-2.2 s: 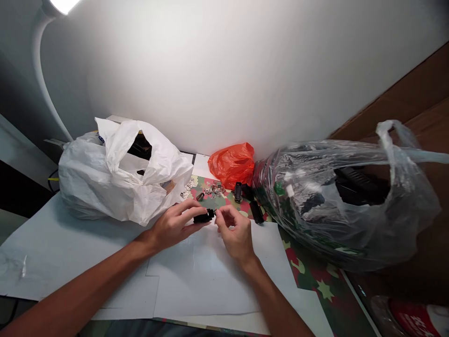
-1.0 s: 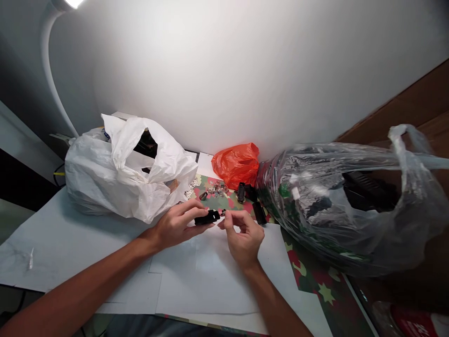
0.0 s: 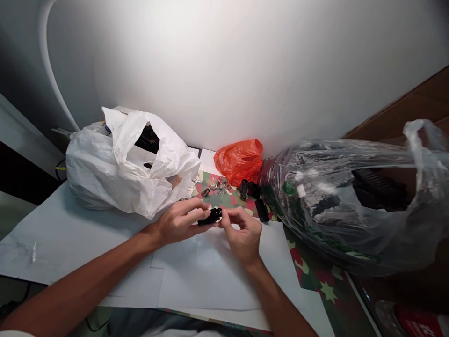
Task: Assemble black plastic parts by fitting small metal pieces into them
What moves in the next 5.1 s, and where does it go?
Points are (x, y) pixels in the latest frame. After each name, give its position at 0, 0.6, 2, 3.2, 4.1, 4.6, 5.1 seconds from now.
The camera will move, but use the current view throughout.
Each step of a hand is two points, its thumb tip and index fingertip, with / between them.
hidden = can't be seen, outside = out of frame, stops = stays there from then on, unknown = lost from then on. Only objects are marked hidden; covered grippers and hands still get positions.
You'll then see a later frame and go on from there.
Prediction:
black plastic housing: (210, 216) (212, 219) (205, 213) (199, 216) (200, 220) (203, 216) (199, 210)
left hand: (213, 223)/(206, 220) (213, 224)/(210, 221) (214, 213)/(212, 207) (210, 221)/(195, 220) (213, 216)/(203, 225) (213, 225)/(216, 215) (208, 212)/(201, 220)
right hand: (223, 211)/(220, 218) (224, 212)/(223, 220) (219, 209)/(214, 205) (211, 218)/(205, 209) (212, 225)/(215, 228) (213, 215)/(208, 210) (219, 194)/(216, 192)

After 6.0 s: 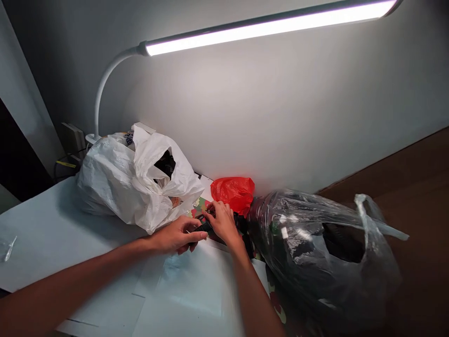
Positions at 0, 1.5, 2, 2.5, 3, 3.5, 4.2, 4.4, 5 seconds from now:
black plastic housing: (199, 229) (196, 221) (197, 223) (202, 221) (203, 225) stops
small metal piece: hidden hidden (215, 216) (212, 226) (216, 224) (216, 225) (214, 226) stops
left hand: (212, 234)/(195, 241) (202, 209)/(199, 226) (206, 214)/(201, 227) (212, 220)/(206, 227) (217, 231)/(208, 230) (214, 228)/(208, 229) (213, 230)/(207, 237) (211, 231)/(205, 239) (210, 232)/(203, 240)
right hand: (206, 212)/(206, 210) (208, 213)/(205, 212) (217, 215)/(217, 220) (212, 227)/(212, 228) (217, 229)/(215, 224) (217, 229)/(213, 224) (215, 229)/(216, 222) (214, 230)/(214, 221) (214, 229)/(213, 217)

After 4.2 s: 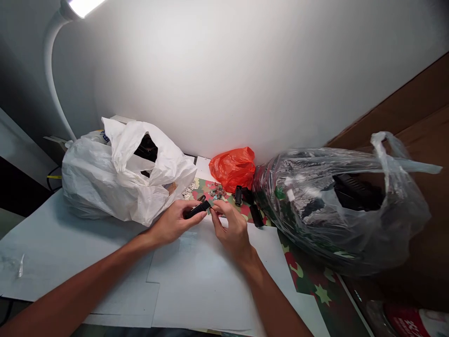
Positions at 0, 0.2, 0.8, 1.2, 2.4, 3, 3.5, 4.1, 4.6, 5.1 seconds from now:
left hand: (209, 212)/(207, 218) (208, 213)/(205, 221) (207, 214)/(203, 222) (209, 210)/(202, 222) (211, 208)/(202, 216) (211, 210)/(203, 214) (213, 210)/(199, 214) (212, 222)/(200, 220) (206, 212)/(192, 213) (206, 207)/(200, 199)
right hand: (213, 210)/(211, 203) (213, 210)/(209, 203) (212, 209)/(206, 199) (211, 211)/(205, 203) (203, 216)/(199, 206) (203, 216)/(199, 207) (205, 216)/(199, 207) (208, 221)/(209, 219) (203, 212)/(207, 212) (203, 206)/(200, 200)

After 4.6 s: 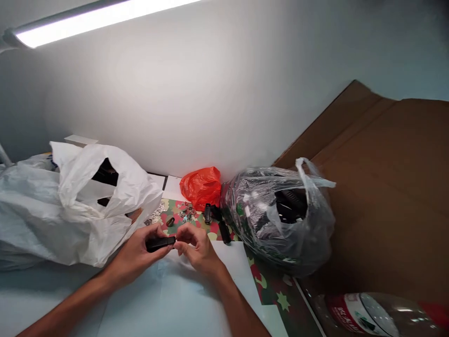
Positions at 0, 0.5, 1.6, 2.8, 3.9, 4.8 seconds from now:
black plastic housing: (161, 243) (159, 237) (285, 214) hidden hidden hidden
black plastic housing: (208, 213) (208, 213) (208, 213) (202, 223) (164, 255) (162, 249)
left hand: (174, 243)/(160, 246) (173, 237)/(169, 228) (169, 247)/(166, 252) (169, 249)/(175, 235) (173, 258)/(170, 254) (166, 243)/(171, 248)
right hand: (170, 244)/(176, 241) (170, 236)/(169, 229) (278, 203)/(275, 204) (204, 220)/(204, 227) outside outside

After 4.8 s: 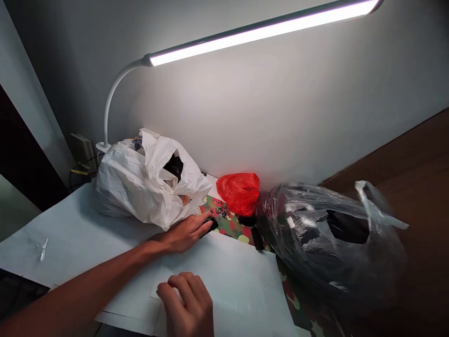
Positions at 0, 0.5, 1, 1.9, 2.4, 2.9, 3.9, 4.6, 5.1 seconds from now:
right hand: (175, 283)/(160, 295) (221, 222)/(220, 225) (220, 223)/(219, 227) stops

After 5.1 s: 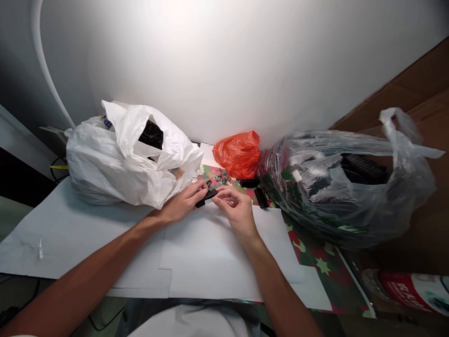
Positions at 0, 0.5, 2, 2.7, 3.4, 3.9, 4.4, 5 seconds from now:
black plastic housing: (206, 198) (207, 197) (196, 185) (201, 187) (202, 193) (204, 193) (206, 195) (204, 190)
small metal piece: (213, 198) (214, 196) (220, 184) (220, 186) (214, 190) hidden hidden hidden
left hand: (211, 188)/(205, 197) (210, 186)/(206, 196) (201, 172)/(203, 186) (209, 192)/(211, 181) (203, 196)/(212, 186) (209, 197)/(216, 187) (213, 200)/(216, 195) (217, 188)/(211, 185)
right hand: (211, 197)/(214, 200) (212, 195)/(214, 197) (218, 183)/(220, 186) (219, 187)/(222, 186) (214, 192)/(213, 190) (217, 191)/(214, 185) (217, 188)/(210, 189) (218, 187)/(210, 185)

